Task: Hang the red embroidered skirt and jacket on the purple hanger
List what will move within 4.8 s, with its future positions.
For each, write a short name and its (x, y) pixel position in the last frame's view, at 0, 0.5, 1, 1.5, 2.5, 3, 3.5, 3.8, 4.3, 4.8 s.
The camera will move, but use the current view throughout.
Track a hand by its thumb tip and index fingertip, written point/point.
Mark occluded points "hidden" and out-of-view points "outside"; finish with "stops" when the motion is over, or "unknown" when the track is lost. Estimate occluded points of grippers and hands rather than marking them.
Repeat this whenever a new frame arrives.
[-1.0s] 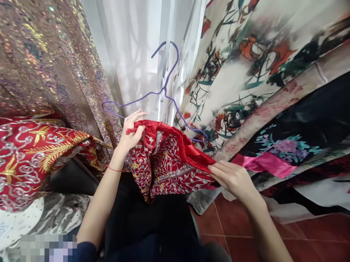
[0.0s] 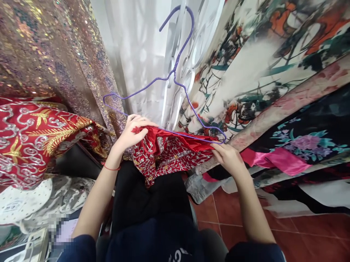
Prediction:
red embroidered skirt: (167, 154) (165, 157) (172, 163) (178, 164) (163, 166) (155, 150) (153, 149) (146, 146) (147, 144) (140, 138)
left hand: (145, 130)/(157, 129) (154, 127)/(156, 129) (154, 130)/(157, 129) (155, 135)/(157, 134) (146, 156)/(140, 155) (114, 113)/(119, 115) (104, 88)/(104, 91) (97, 85)/(97, 87) (100, 82)/(99, 84) (99, 76)/(95, 80)
right hand: (213, 149)/(208, 147) (219, 154)/(213, 152) (223, 146)/(216, 146) (217, 125)/(205, 122) (184, 128)/(184, 132) (188, 126)/(190, 130) (193, 129)/(194, 135) (193, 130)/(191, 136) (194, 130)/(191, 135) (177, 131)/(179, 136)

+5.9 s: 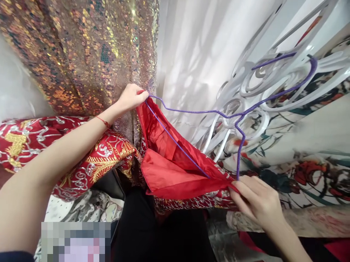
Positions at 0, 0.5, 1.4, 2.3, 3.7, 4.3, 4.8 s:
red embroidered skirt: (180, 175) (191, 182) (186, 171) (191, 173) (200, 173) (208, 174) (205, 174)
purple wire hanger: (233, 122) (233, 122) (229, 118) (240, 120) (250, 119) stops
left hand: (145, 96)/(137, 97) (158, 109)/(150, 111) (160, 97)/(158, 101) (167, 120)/(169, 116) (175, 131)/(173, 117) (168, 167)/(164, 168) (169, 169)/(166, 170)
right hand: (232, 185)/(233, 193) (259, 166)/(245, 157) (205, 137)/(194, 136) (197, 144)/(198, 145) unknown

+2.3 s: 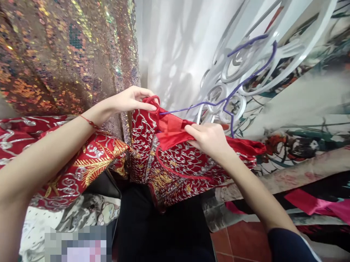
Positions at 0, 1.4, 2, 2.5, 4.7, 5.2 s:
red embroidered skirt: (183, 160) (192, 159) (198, 159) (195, 160) (209, 158) (208, 159)
purple wire hanger: (221, 106) (230, 105) stops
left hand: (156, 112)/(157, 109) (165, 122)/(161, 109) (161, 160)/(157, 161) (162, 161)/(159, 162) (161, 165)/(159, 168) (159, 163)/(157, 166)

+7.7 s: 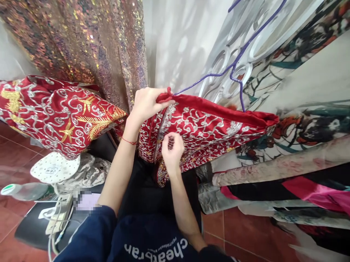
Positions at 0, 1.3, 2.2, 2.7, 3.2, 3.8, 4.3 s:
red embroidered skirt: (197, 131) (206, 132) (207, 131) (208, 133) (212, 135) (215, 134) (215, 135)
left hand: (170, 102)/(167, 101) (178, 110)/(170, 110) (177, 111)/(172, 111) stops
right hand: (167, 135)/(166, 135) (165, 146)/(165, 150) (167, 137)/(168, 139) (168, 134)/(168, 138) (166, 139)/(167, 142) (169, 139)/(169, 141) (172, 139)/(171, 142)

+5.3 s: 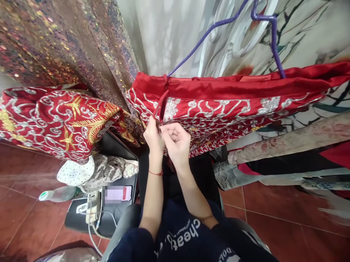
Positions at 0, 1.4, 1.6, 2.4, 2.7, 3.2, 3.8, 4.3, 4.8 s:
red embroidered skirt: (216, 113) (215, 116) (213, 115) (211, 115) (206, 118) (203, 118) (206, 119) stops
left hand: (161, 124)/(159, 122) (150, 116)/(149, 113) (151, 124)/(149, 120) (159, 133)/(161, 147) (163, 135)/(164, 146) (152, 135)/(152, 133) (155, 136)/(160, 133) (158, 134)/(160, 133) (157, 116)/(163, 121)
right hand: (161, 127)/(162, 130) (161, 108)/(161, 113) (160, 110)/(163, 114) (162, 117)/(161, 119) (162, 111)/(164, 108) (148, 112)/(150, 108) (162, 134)/(155, 140) (168, 142)/(166, 134) (174, 138)/(172, 134)

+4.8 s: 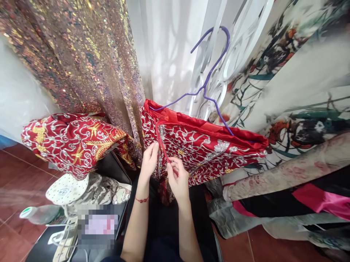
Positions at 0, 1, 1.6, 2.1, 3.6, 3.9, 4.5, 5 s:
red embroidered skirt: (197, 151) (195, 152) (194, 155) (195, 153) (195, 152) (193, 153) (185, 154) (194, 153)
left hand: (157, 144)/(162, 148) (153, 146)/(151, 149) (141, 159)/(140, 162) (140, 157)/(140, 161) (156, 141)/(158, 138) (156, 139)/(157, 138) (143, 113)/(143, 115) (141, 124)/(148, 126)
right hand: (169, 165)/(168, 160) (157, 155)/(156, 154) (142, 151)/(142, 151) (163, 148)/(160, 143) (163, 146)/(165, 143) (158, 138)/(155, 137) (182, 125)/(178, 124) (165, 124)/(159, 129)

